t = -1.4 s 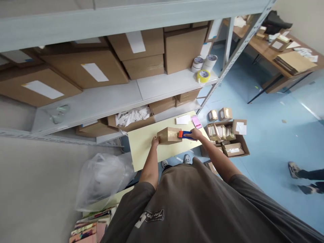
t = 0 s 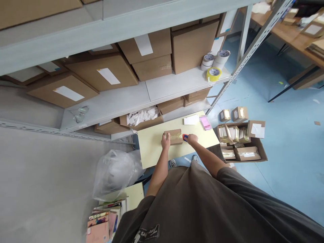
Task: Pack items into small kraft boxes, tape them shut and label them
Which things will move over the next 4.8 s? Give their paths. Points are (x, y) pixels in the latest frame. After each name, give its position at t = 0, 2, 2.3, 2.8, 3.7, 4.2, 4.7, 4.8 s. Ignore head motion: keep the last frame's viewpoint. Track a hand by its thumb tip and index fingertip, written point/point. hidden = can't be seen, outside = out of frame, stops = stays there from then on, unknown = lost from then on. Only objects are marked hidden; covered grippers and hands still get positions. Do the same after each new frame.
small kraft box: (174, 137) (173, 130) stops
orange and blue tape dispenser: (186, 138) (199, 137) stops
white adhesive label: (191, 120) (191, 120) (189, 120) (191, 118) (176, 121) (175, 127) (164, 125) (162, 128)
left hand: (168, 133)/(166, 132) (186, 122)/(183, 118) (185, 120)/(183, 120) (185, 118)/(185, 122) (172, 120)/(171, 125) (172, 125)/(169, 128) (165, 129)/(165, 129) (164, 131)/(165, 132)
right hand: (185, 138)/(189, 138) (193, 126)/(194, 122) (192, 126)/(191, 123) (197, 123)/(196, 118) (187, 117)/(189, 119) (186, 120)/(185, 119) (169, 130)/(172, 131) (167, 131)/(169, 133)

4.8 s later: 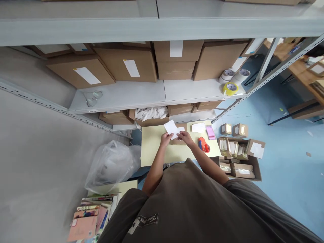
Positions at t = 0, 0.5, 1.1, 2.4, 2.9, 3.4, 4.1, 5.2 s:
white adhesive label: (171, 129) (169, 131) (175, 130) (168, 126) (149, 135) (143, 136) (179, 135) (179, 133)
label backing paper: hidden hidden hidden (195, 132) (163, 118) hidden hidden hidden
left hand: (174, 133)/(173, 133) (171, 136)/(171, 135) (177, 135)/(176, 135) (160, 128)/(161, 129) (144, 135)/(146, 136) (145, 134)/(147, 135) (177, 137)/(175, 142) (176, 136)/(176, 134)
right hand: (177, 134)/(178, 135) (177, 139)/(178, 140) (183, 138)/(183, 140) (202, 136)/(202, 137) (162, 119)/(164, 121) unknown

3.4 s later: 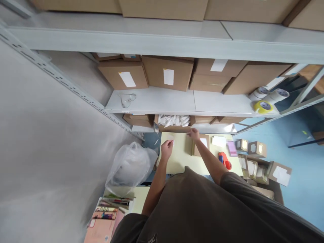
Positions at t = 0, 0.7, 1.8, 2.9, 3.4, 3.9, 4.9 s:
small kraft box: (201, 144) (201, 144) (200, 143) (188, 140) (222, 141) (260, 181) (246, 184)
white adhesive label: (172, 142) (192, 146) (195, 144) (186, 139) (218, 141) (255, 179) (246, 184)
left hand: (174, 141)/(174, 142) (202, 148)/(199, 153) (198, 146)/(197, 143) (192, 148)/(188, 142) (226, 151)/(224, 141) (277, 192)/(275, 184) (249, 158)/(245, 152)

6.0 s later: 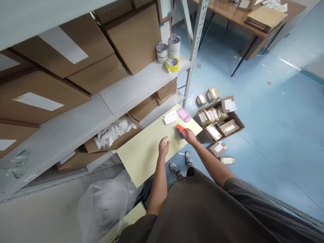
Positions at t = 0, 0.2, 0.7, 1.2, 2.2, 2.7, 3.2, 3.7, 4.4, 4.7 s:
orange and blue tape dispenser: (181, 131) (183, 131) (181, 126) (175, 132) (166, 126) (152, 91) (142, 86) stops
left hand: (168, 140)/(168, 137) (169, 142)/(169, 138) (169, 138)/(169, 135) (163, 133)/(165, 130) (134, 133)/(138, 129) (136, 125)/(118, 123) (133, 132)/(117, 130) (136, 131)/(130, 126) (129, 160)/(122, 155) (127, 164)/(119, 160)
right hand: (183, 134)/(182, 131) (181, 136)/(181, 135) (182, 131)/(181, 127) (176, 139)/(176, 130) (168, 132)/(169, 126) (155, 97)/(154, 95) (144, 89)/(143, 87) (151, 104)/(147, 101) (145, 135)/(137, 133) (143, 139)/(135, 137)

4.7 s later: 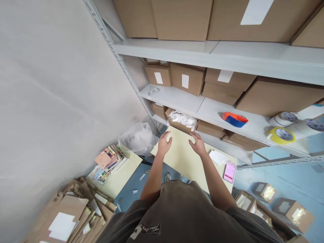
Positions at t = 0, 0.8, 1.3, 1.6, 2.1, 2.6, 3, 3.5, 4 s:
flat pink product packet: (103, 159) (103, 159) (103, 159) (104, 161) (104, 158) (140, 140) (179, 140) (188, 137) (184, 136)
left hand: (171, 137)/(171, 131) (144, 150)/(139, 143) (106, 165)/(101, 161) (104, 166)/(104, 165) (100, 162)/(102, 162) (135, 144)/(136, 142) (174, 142)/(174, 140) (183, 138)/(185, 133) (178, 135)/(183, 132)
right hand: (190, 140)/(189, 133) (159, 146)/(157, 136) (116, 157)/(111, 150) (111, 164)/(109, 159) (110, 157)/(112, 150) (143, 144)/(145, 139) (181, 145)/(183, 141) (188, 142)/(192, 139) (185, 141)/(190, 138)

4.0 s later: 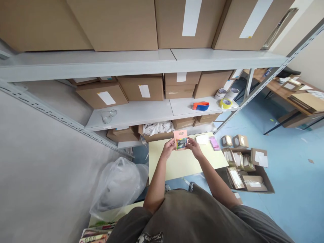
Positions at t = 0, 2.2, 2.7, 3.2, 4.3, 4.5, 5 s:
orange and blue tape dispenser: (200, 106) (200, 106) (200, 106) (200, 106) (202, 105) (204, 108) (210, 137)
flat pink product packet: (181, 140) (154, 148) stops
right hand: (186, 144)/(186, 138) (158, 149)/(158, 149) (172, 148)/(171, 144) (203, 142)/(203, 136) (203, 109)/(200, 108) (206, 113)/(203, 112) (214, 141)/(210, 140)

